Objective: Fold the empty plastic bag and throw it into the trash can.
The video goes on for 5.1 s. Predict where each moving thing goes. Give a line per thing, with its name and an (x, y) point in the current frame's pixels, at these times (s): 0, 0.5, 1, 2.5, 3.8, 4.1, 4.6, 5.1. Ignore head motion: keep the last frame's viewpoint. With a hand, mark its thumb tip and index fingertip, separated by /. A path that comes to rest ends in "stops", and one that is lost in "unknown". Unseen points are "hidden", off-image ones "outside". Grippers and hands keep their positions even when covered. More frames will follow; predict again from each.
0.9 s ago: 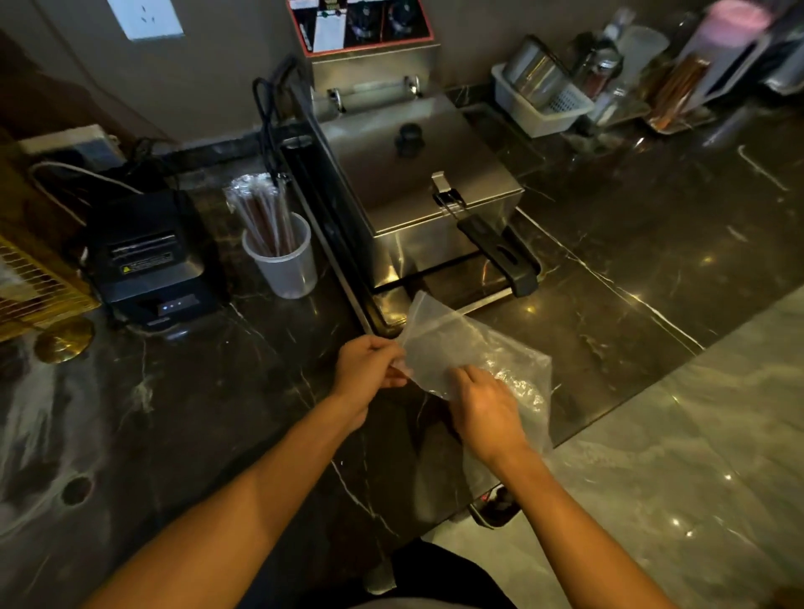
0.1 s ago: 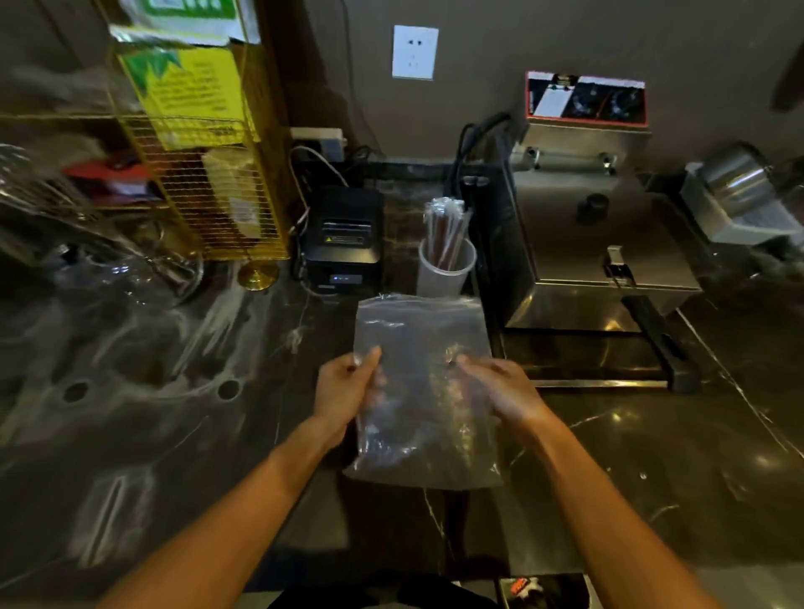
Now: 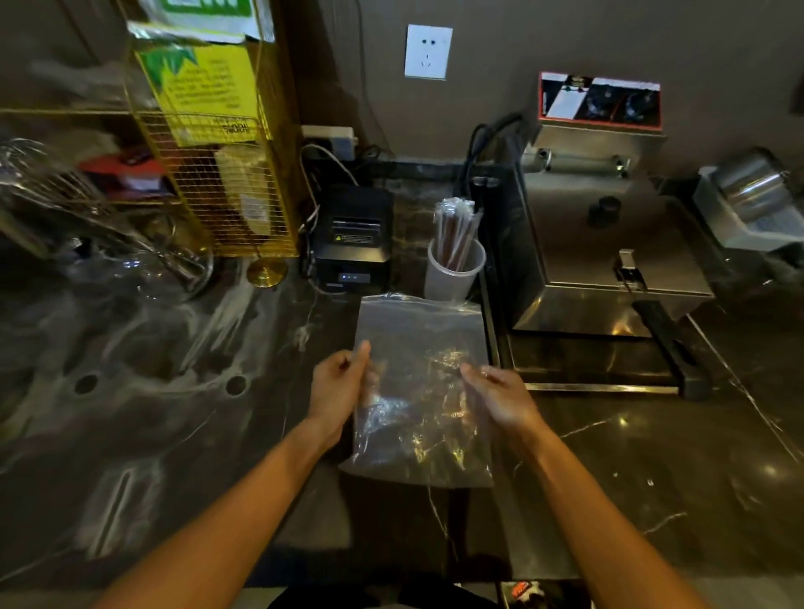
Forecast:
clear plastic zip bag: (420, 390) (416, 401) (428, 381) (422, 382) (436, 404) (432, 387) (442, 385) (456, 376)
left hand: (365, 346)/(373, 368) (371, 367)/(373, 383) (386, 386)/(382, 408) (374, 383)/(372, 371) (396, 371)/(402, 361) (410, 357)/(414, 346) (420, 374)/(428, 361) (420, 374)/(435, 352)
right hand: (460, 365)/(453, 379) (464, 401)/(457, 428) (473, 392)/(462, 420) (474, 374)/(474, 366) (474, 397)/(465, 391) (447, 377)/(445, 373) (472, 389)/(465, 386) (488, 384)/(478, 366)

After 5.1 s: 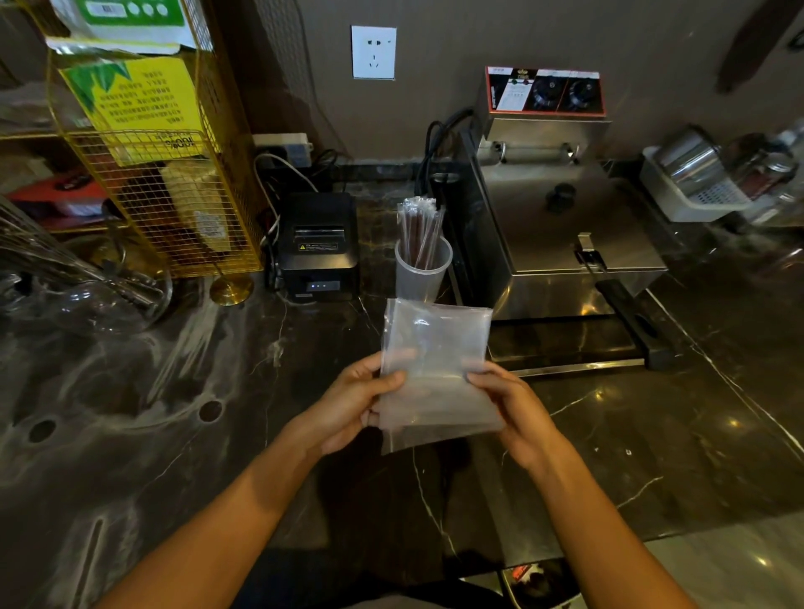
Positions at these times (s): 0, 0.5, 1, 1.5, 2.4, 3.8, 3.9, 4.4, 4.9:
clear plastic zip bag: (436, 374) (432, 402) (441, 412) (438, 403) (543, 423) outside outside outside (573, 586)
left hand: (400, 377)/(412, 353) (392, 386)/(398, 381) (392, 369)/(405, 360) (407, 356)/(420, 347) (524, 381)/(532, 373) outside outside outside/(574, 603) (569, 588)/(546, 571)
right hand: (467, 378)/(456, 362) (472, 385)/(473, 383) (494, 390)/(475, 398) (454, 380)/(451, 386) (547, 392)/(547, 400) outside outside outside outside

